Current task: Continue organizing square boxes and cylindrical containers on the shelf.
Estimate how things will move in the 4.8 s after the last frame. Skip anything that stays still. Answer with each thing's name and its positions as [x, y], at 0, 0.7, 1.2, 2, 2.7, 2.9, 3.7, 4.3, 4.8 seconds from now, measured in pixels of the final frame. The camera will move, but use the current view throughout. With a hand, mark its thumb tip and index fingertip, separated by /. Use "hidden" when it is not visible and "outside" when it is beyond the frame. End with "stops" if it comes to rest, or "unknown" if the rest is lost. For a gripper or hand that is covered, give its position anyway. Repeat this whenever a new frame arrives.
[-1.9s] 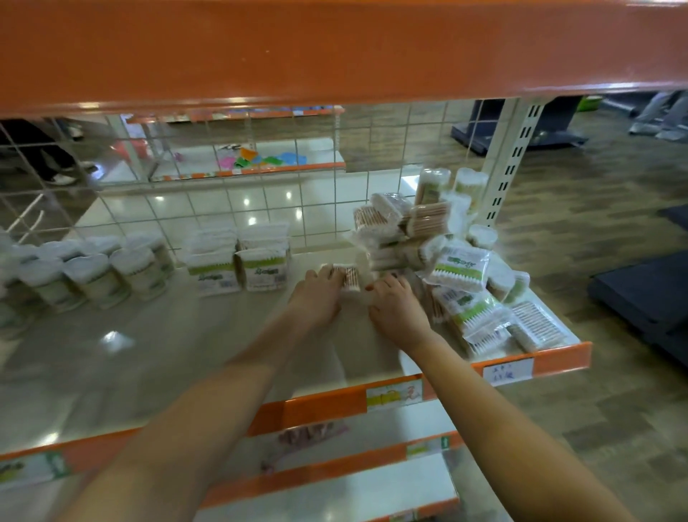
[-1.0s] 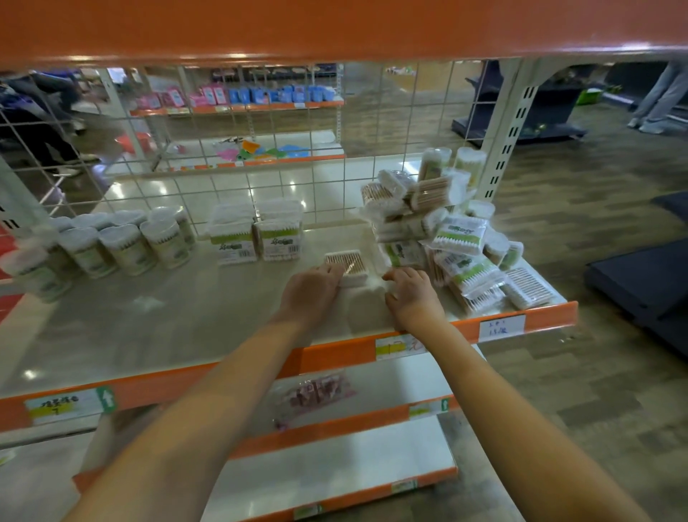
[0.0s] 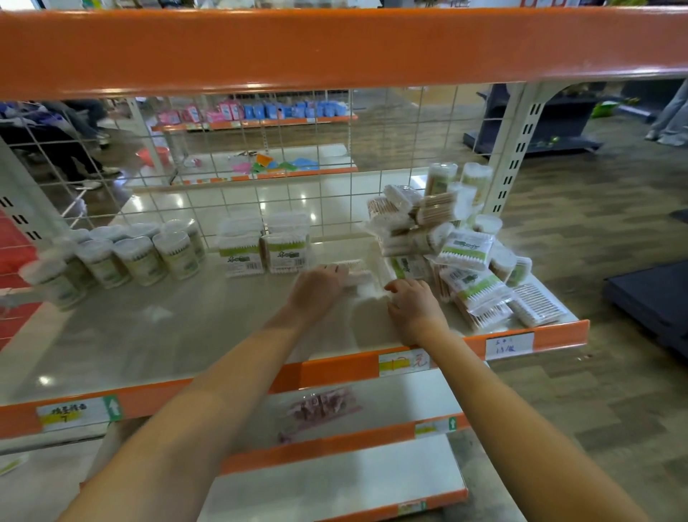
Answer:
cotton swab pack with green label: [350, 274] [357, 279] [352, 264] [338, 231] stops
left hand: [330, 295]/[331, 286] [336, 262]/[335, 261] [344, 255]/[343, 242] [333, 217]/[332, 211] [318, 216]/[323, 209] [321, 212]/[327, 207] [364, 233]/[363, 221] [424, 266]/[418, 251] [434, 271]/[430, 257]
right hand: [394, 296]/[387, 281] [361, 300]/[364, 292] [355, 286]/[352, 277] [357, 264]/[356, 252] [359, 265]/[354, 256] [359, 267]/[354, 257] [375, 263]/[369, 248] [456, 274]/[459, 257] [476, 237]/[485, 223]

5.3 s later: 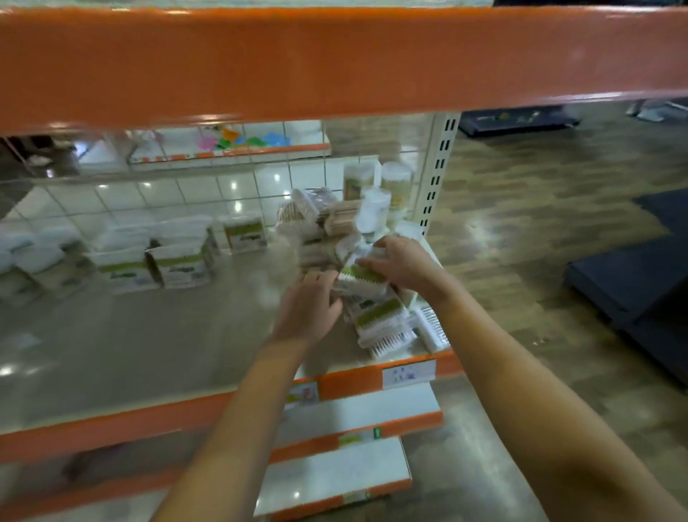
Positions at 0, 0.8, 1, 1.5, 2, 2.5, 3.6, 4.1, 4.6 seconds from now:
cotton swab pack with green label: [362, 273] [283, 304] [262, 311] [227, 320] [240, 309] [254, 319] [257, 269] [254, 251] [254, 240]
left hand: [336, 297]/[337, 273] [244, 305]/[255, 308] [239, 334]/[246, 329] [202, 318]/[205, 317] [209, 320]/[211, 308] [230, 312]/[228, 306] [237, 251]/[239, 241] [232, 231]/[235, 224] [226, 221]/[231, 214]
right hand: [358, 258]/[376, 256] [268, 281]/[266, 286] [246, 290]/[245, 298] [236, 310]/[240, 289] [252, 322]/[248, 316] [282, 340]/[281, 327] [274, 280]/[279, 279] [266, 254]/[270, 259] [265, 243]/[270, 253]

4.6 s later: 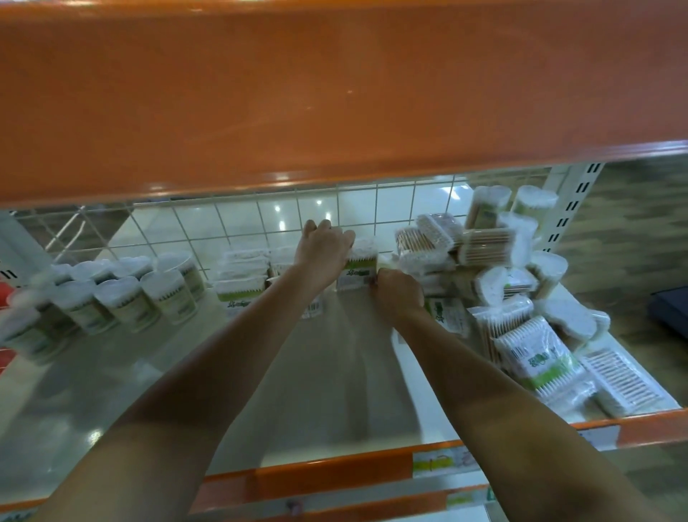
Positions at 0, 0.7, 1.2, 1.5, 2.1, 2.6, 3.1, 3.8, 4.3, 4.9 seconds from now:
cotton swab pack with green label: [441, 230] [441, 230] [441, 230] [445, 230] [446, 229] [420, 234] [412, 283] [417, 344] [394, 339] [358, 373]
left hand: [340, 250]/[344, 242] [359, 250]/[362, 233] [431, 248]/[428, 215] [451, 255]/[433, 210] [470, 245]/[437, 207] [435, 240]/[405, 216] [406, 285]/[411, 291] [420, 323]/[410, 311] [393, 331]/[395, 325] [347, 371]/[344, 355]
right hand: [379, 273]/[380, 284] [382, 284]/[381, 283] [441, 280]/[436, 273] [471, 277]/[470, 277] [484, 266]/[478, 263] [477, 257]/[469, 249] [432, 295]/[437, 273] [408, 337]/[414, 306] [398, 347]/[400, 317] [376, 387]/[380, 371]

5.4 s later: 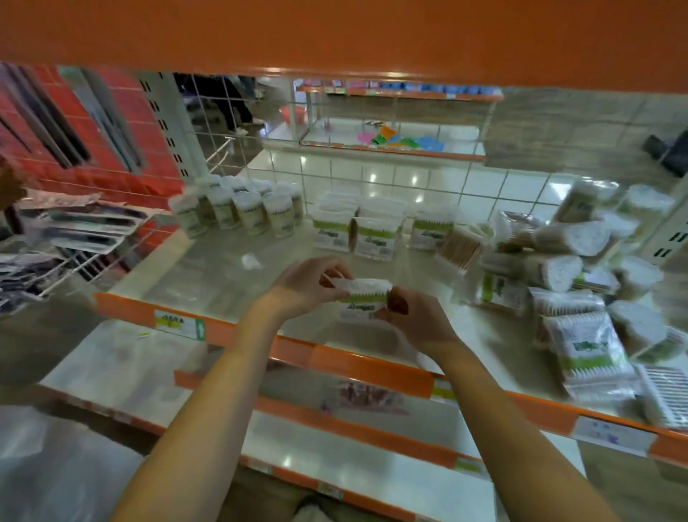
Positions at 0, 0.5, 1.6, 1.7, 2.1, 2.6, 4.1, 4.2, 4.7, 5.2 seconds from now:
cotton swab pack with green label: [363, 299] [325, 262] [331, 238] stops
left hand: [350, 292]/[352, 280] [312, 255]/[315, 241] [319, 226]/[310, 214] [320, 226]/[311, 216] [319, 228]/[312, 219] [317, 229]/[312, 219] [326, 253]/[330, 243] [339, 258]/[344, 249] [413, 270]/[418, 259] [453, 266]/[447, 243]
right hand: [376, 310]/[381, 301] [337, 275]/[341, 267] [343, 250]/[346, 241] [344, 250]/[348, 240] [345, 251]/[351, 241] [345, 251]/[353, 243] [358, 271]/[364, 264] [366, 275]/[371, 268] [440, 285]/[446, 276] [480, 285]/[483, 283]

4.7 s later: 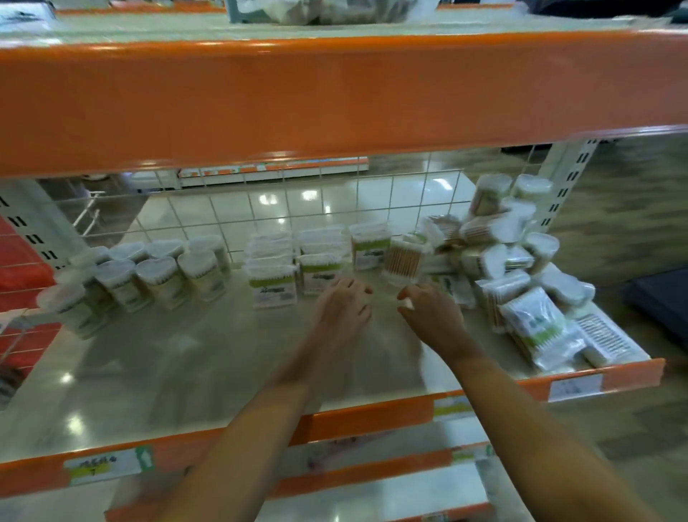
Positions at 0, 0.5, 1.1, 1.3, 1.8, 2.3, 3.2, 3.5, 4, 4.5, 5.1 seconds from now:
cotton swab pack with green label: [404, 259] [404, 259] [402, 259] [400, 260] [392, 269] [375, 281] [358, 299] [363, 287] [378, 293] [373, 272] [375, 265]
left hand: [371, 296]/[371, 282] [403, 279]/[390, 258] [417, 279]/[379, 261] [413, 279]/[377, 261] [412, 290]/[367, 267] [367, 300]/[370, 304] [359, 279]/[356, 273] [340, 267]/[350, 262] [357, 292]/[368, 270] [372, 268]/[367, 249] [374, 253]/[369, 237]
right hand: [398, 301]/[399, 291] [432, 290]/[432, 287] [424, 287]/[425, 279] [422, 286]/[424, 274] [407, 266]/[406, 266] [392, 277]/[383, 276] [375, 308]/[369, 300] [389, 292]/[368, 295] [387, 309]/[358, 308] [410, 309]/[405, 302] [402, 290]/[396, 285]

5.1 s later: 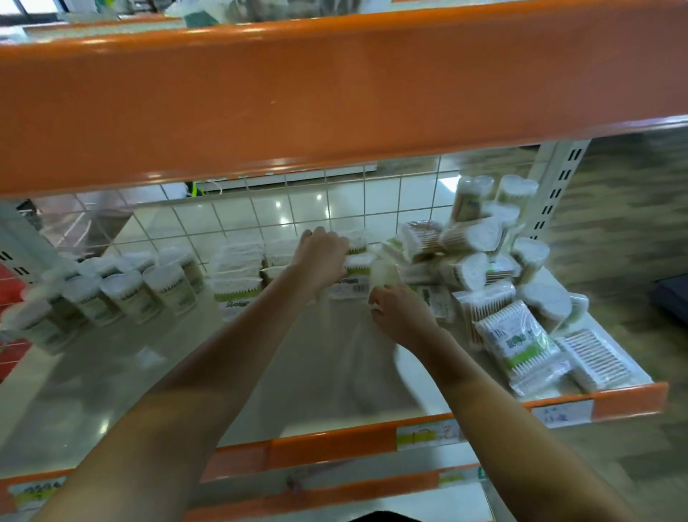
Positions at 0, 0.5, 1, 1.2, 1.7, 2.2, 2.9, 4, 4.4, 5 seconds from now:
cotton swab pack with green label: [353, 276] [353, 266] [363, 265] [348, 266] [348, 266] [348, 266] [348, 266] [348, 266] [348, 266] hidden
cotton swab pack with green label: [434, 301] [434, 301] [434, 301] [434, 301] [435, 306] [409, 312] [347, 333] [346, 327] [356, 296] [357, 277]
left hand: [347, 264]/[342, 246] [347, 257]/[344, 237] [373, 267]/[369, 243] [404, 305]/[400, 275] [429, 330]/[409, 288] [402, 336]/[391, 288] [325, 352]/[353, 303] [337, 321]/[334, 298] [348, 287]/[349, 272] [350, 264]/[347, 246]
right hand: [376, 303]/[371, 297] [376, 297]/[370, 293] [389, 312]/[384, 299] [401, 325]/[396, 309] [426, 351]/[422, 335] [429, 339]/[429, 325] [354, 337]/[352, 337] [361, 339]/[364, 328] [382, 322]/[381, 308] [384, 315]/[381, 300]

